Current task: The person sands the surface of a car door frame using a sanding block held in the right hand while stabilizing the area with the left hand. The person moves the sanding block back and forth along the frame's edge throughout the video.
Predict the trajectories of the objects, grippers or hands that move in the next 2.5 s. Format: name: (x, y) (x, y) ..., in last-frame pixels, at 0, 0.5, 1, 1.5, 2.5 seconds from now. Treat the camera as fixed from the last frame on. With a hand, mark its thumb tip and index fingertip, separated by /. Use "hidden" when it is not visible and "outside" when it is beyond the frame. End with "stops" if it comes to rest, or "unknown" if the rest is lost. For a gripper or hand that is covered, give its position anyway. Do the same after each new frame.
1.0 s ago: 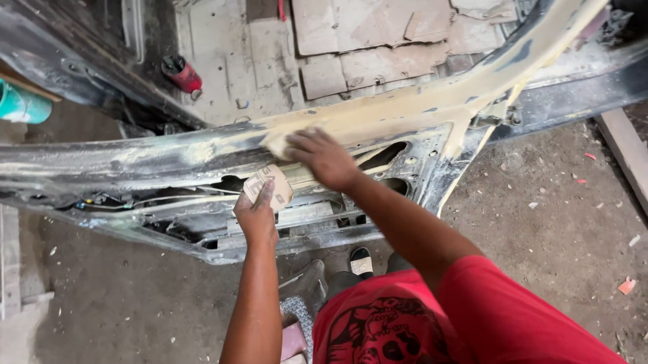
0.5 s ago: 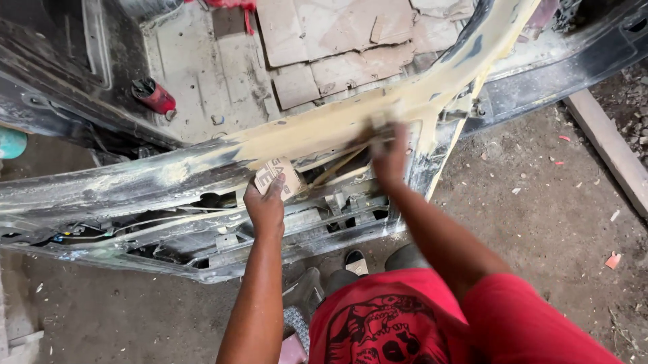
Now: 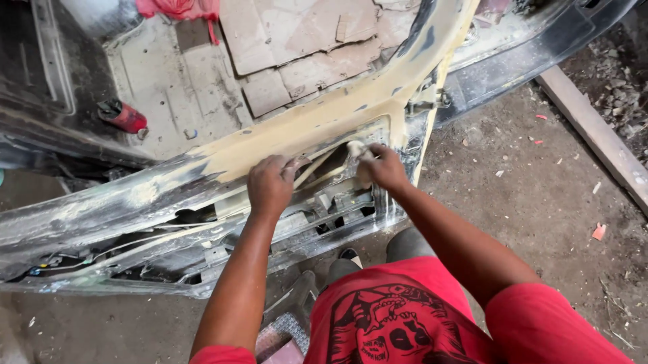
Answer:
crumpled cream-colored rag: (359, 155) (328, 122) (374, 78) (373, 83) (371, 86)
left hand: (295, 163)/(290, 165) (320, 129)/(314, 130) (330, 125)/(320, 132) (338, 128)/(327, 131) (341, 130)/(327, 137)
right hand: (363, 160)/(367, 147) (341, 133)/(335, 118) (384, 96)/(375, 80) (385, 101)/(376, 81) (385, 106)/(374, 87)

